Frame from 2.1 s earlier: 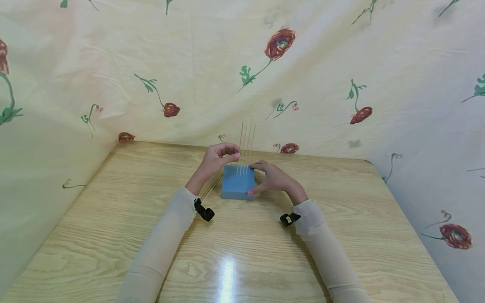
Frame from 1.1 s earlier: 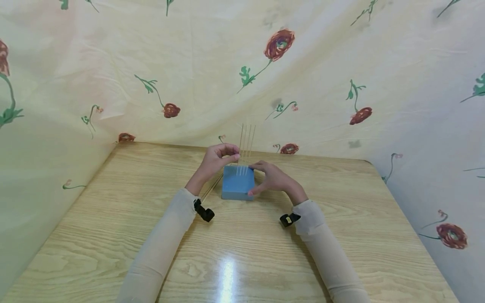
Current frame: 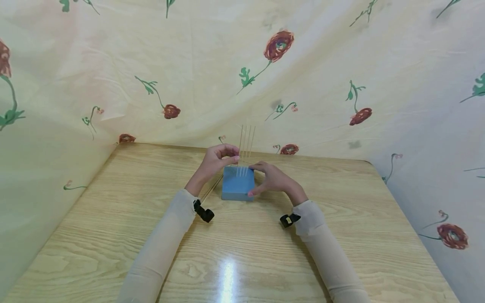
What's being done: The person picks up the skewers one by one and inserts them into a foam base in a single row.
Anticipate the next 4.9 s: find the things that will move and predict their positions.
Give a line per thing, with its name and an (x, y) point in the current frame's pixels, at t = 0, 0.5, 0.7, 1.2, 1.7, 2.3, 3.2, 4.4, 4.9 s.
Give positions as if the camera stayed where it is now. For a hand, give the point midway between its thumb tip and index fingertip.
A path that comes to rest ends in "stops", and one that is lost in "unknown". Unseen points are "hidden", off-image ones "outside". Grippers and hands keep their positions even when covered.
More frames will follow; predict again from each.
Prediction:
left hand: (247, 156) (245, 156) (242, 155) (231, 162) (221, 177) (218, 187) (217, 188) (208, 187) (206, 186)

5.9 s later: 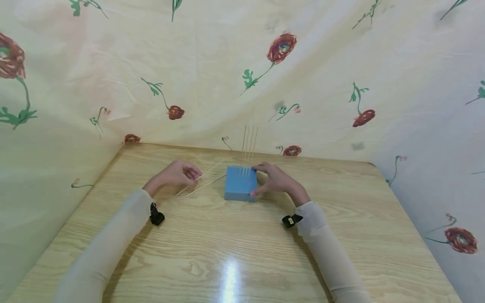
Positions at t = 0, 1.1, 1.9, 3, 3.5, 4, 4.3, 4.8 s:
thin wooden skewer: (199, 178) (211, 164) (227, 154) (236, 148) stops
left hand: (205, 180) (218, 164) (235, 156) (244, 154) stops

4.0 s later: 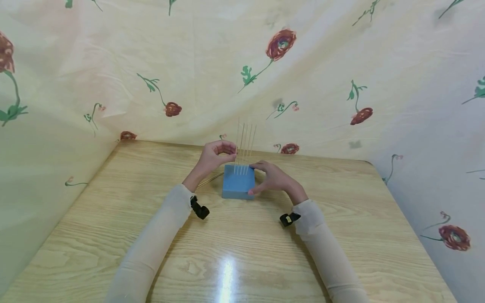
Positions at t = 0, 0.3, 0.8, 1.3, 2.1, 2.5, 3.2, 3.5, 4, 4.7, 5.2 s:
left hand: (244, 152) (244, 153) (244, 153) (245, 154) (245, 155) (245, 155) (245, 156) (245, 156) (240, 157) (223, 170) (218, 177)

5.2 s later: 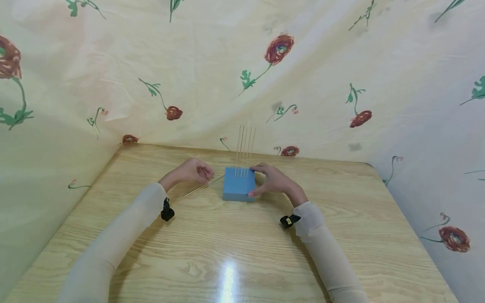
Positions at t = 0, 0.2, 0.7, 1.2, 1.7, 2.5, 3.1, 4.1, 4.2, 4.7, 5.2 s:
thin wooden skewer: (203, 186) (203, 186) (203, 186) (202, 186) (201, 185) (195, 185) stops
left hand: (218, 180) (218, 181) (218, 182) (217, 181) (212, 181) (204, 184) stops

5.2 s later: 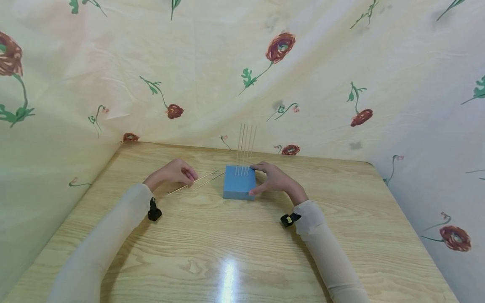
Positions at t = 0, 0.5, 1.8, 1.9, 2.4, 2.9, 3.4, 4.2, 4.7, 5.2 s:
thin wooden skewer: (193, 182) (193, 181) (197, 169) (198, 169) (210, 163) (219, 159) (226, 152) (232, 147) stops
left hand: (202, 181) (202, 180) (204, 169) (206, 169) (218, 163) (228, 158) (235, 152) (240, 149) stops

